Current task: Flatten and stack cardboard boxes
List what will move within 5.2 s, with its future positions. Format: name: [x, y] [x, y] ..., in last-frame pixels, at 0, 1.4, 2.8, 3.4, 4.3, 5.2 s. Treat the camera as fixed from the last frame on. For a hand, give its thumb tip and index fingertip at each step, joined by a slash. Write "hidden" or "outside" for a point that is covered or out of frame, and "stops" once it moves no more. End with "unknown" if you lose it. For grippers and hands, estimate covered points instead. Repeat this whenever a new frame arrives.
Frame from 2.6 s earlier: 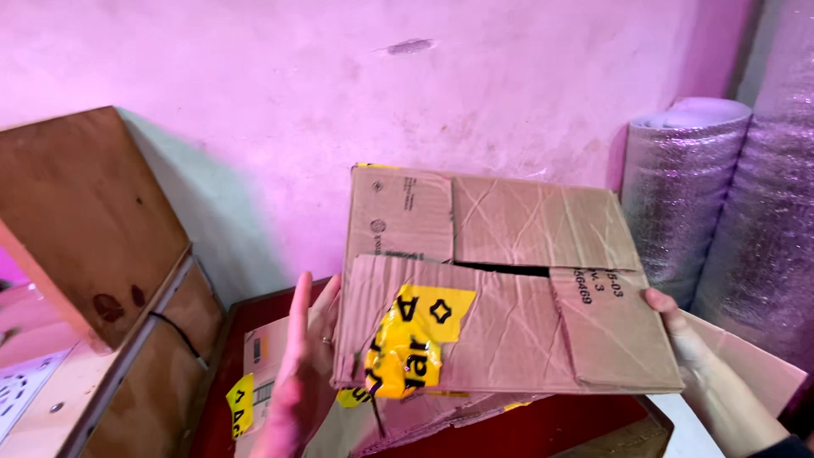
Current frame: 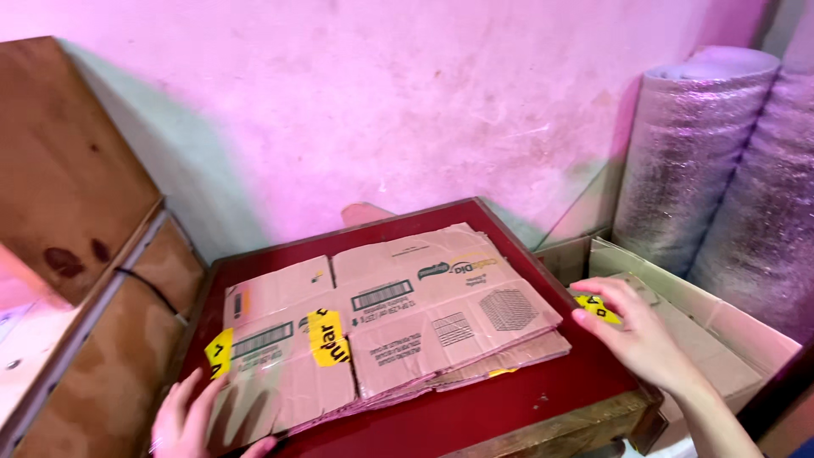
Cada Día mayonnaise cardboard box: [375, 324] [344, 286] [384, 317] [372, 324] [382, 319] [372, 321]
left hand: [276, 439]/[224, 377] [140, 381]/[137, 343] [264, 367]/[221, 351] [269, 375]/[197, 342] [324, 353]/[338, 311] [252, 305]/[272, 293]
right hand: [578, 315]/[571, 290] [413, 157]/[453, 157] [425, 204]/[433, 209] [401, 204]/[404, 214] [419, 305]/[421, 259] [325, 318]/[310, 305]

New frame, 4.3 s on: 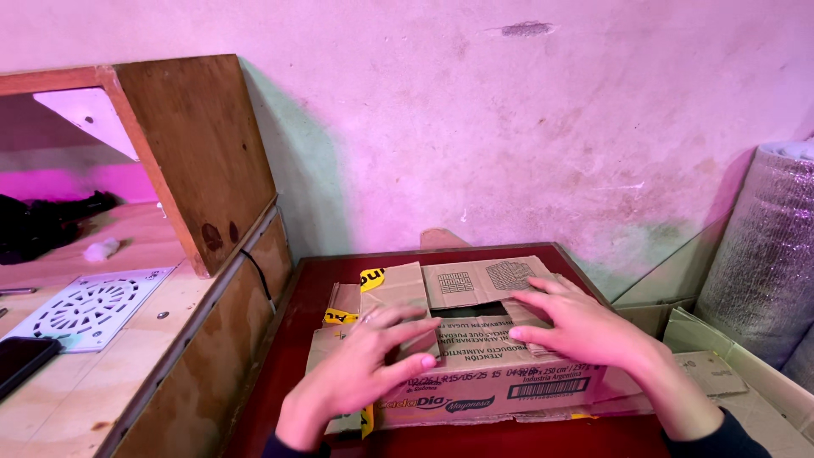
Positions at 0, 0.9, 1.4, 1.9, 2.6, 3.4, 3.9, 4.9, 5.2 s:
Cada Día mayonnaise cardboard box: [473, 341] [472, 341] [476, 345] [481, 338] [481, 330] [477, 287] [474, 330] [471, 319] [469, 321]
left hand: [432, 360]/[440, 325] [379, 303]/[392, 297] [395, 306]/[404, 305] [363, 287]/[377, 270] [354, 287]/[360, 269] [357, 308]/[355, 273] [377, 362]/[371, 342] [374, 363]/[371, 347] [377, 362]/[372, 349]
right hand: [510, 335]/[511, 292] [426, 329]/[411, 315] [453, 360]/[419, 338] [448, 332]/[435, 320] [581, 263]/[579, 261] [574, 302]/[602, 278] [641, 317]/[648, 327] [517, 248]/[507, 231] [503, 226]/[505, 221]

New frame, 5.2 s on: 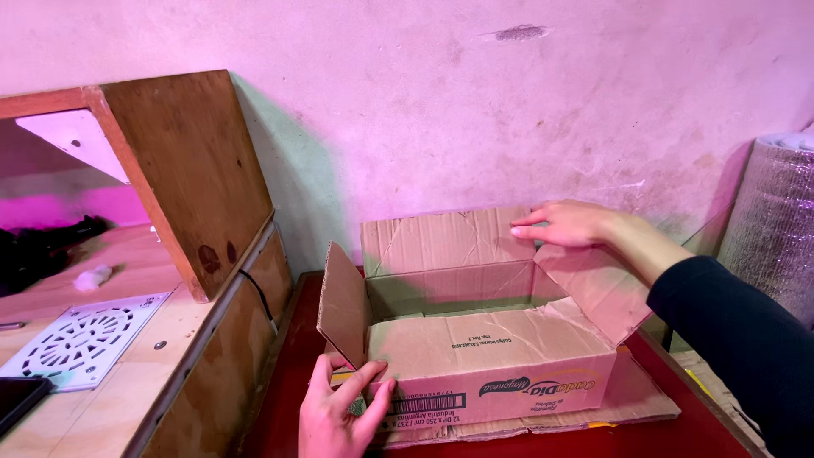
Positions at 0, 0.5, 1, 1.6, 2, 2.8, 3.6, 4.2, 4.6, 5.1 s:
Cada Día mayonnaise cardboard box: [481, 331] [481, 331] [479, 338] [485, 336] [479, 337] [479, 353] [484, 342] [482, 337] [541, 335] [779, 334]
left hand: [391, 382]/[384, 368] [391, 382]/[385, 368] [388, 380]/[377, 361] [400, 339]/[408, 336] [417, 316]/[420, 313] [374, 292]/[383, 301] [362, 287]/[344, 276] [346, 291]/[364, 287] [349, 306]/[372, 273] [371, 316]/[390, 315]
right hand: [510, 231]/[511, 226] [505, 215]/[512, 210] [530, 252]/[523, 256] [508, 307]/[485, 298] [422, 322]/[432, 323] [445, 339]/[417, 324] [554, 260]/[540, 251] [575, 286]/[546, 297] [665, 320]/[632, 325] outside

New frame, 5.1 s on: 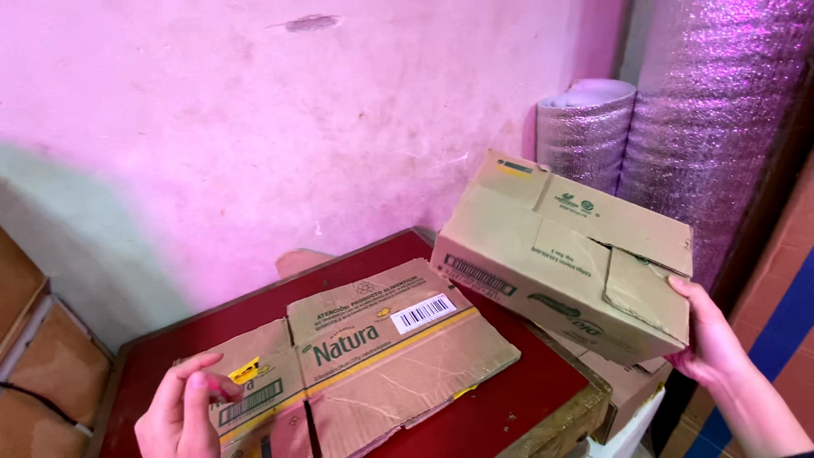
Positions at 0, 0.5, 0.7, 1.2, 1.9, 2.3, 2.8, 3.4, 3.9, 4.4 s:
Cada Día mayonnaise cardboard box: [566, 261] [611, 289] [600, 304] [601, 317] [508, 362] stops
Natura cardboard box: [350, 363] [350, 363] [350, 363] [350, 363] [350, 363] [297, 391] [300, 358] [210, 375] [225, 392] [294, 397]
left hand: [194, 371]/[223, 360] [258, 382]/[264, 376] [256, 382]/[265, 373] [262, 385]/[270, 381] [265, 388]/[267, 379] outside/[242, 422] outside/[206, 425] outside outside outside/[73, 448]
right hand: [670, 279]/[651, 279] [683, 319]/[672, 322] [662, 326]/[665, 323] [653, 337]/[667, 336] [495, 299]/[483, 290] [448, 402]/[432, 331] [462, 326]/[445, 295] [310, 202]/[344, 213] [356, 214]/[384, 216] [327, 252]/[362, 250]

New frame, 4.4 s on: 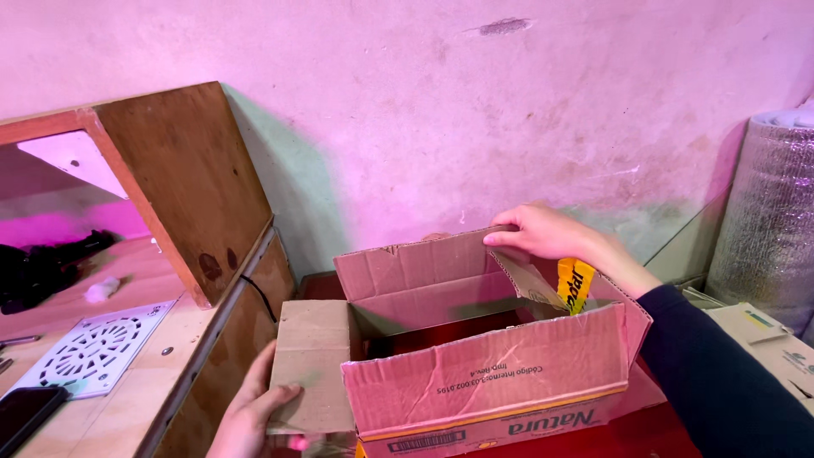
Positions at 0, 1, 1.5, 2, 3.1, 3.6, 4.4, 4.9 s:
Natura cardboard box: [471, 350] [476, 352] [487, 351] [483, 360] [491, 352] stops
left hand: [295, 391]/[282, 340] [395, 381]/[311, 385] [393, 389]/[308, 372] [397, 386]/[316, 376] [442, 368]/[443, 346] [434, 359]/[428, 326] [397, 344]/[398, 318] [390, 346]/[395, 321]
right hand: [483, 240]/[518, 244] [499, 263]/[493, 208] [506, 241]/[504, 224] [530, 317]/[514, 286] [455, 377]/[456, 339] [461, 363]/[449, 337] [465, 370]/[432, 346] [475, 378]/[440, 364]

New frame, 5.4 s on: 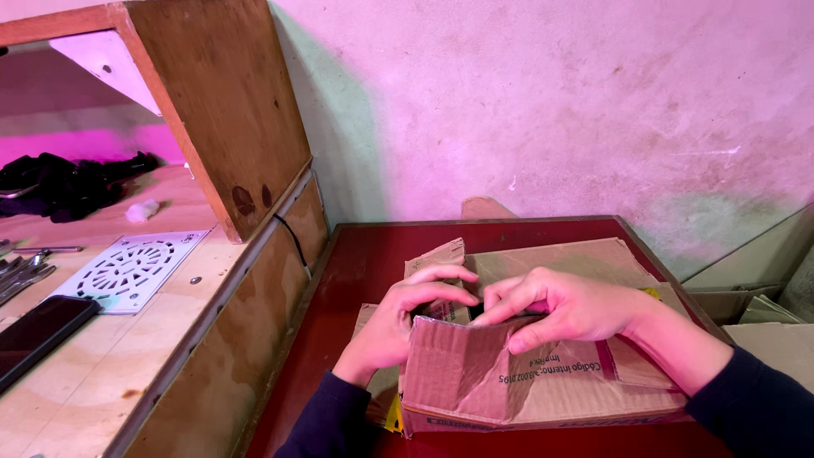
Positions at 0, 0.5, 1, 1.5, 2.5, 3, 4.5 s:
Natura cardboard box: [541, 333] [530, 337] [531, 335] [527, 337] [531, 308] [528, 306] [521, 325]
left hand: [468, 345]/[473, 308] [402, 272]/[429, 241] [428, 312]/[439, 254] [427, 312]/[423, 255] [431, 324]/[410, 252] [367, 304]/[378, 325] [433, 399]/[388, 333]
right hand: [508, 354]/[471, 333] [486, 322]/[457, 303] [581, 286]/[556, 275] [588, 353]/[572, 312] [722, 247]/[676, 238] [701, 286]/[655, 253] [725, 319]/[731, 274]

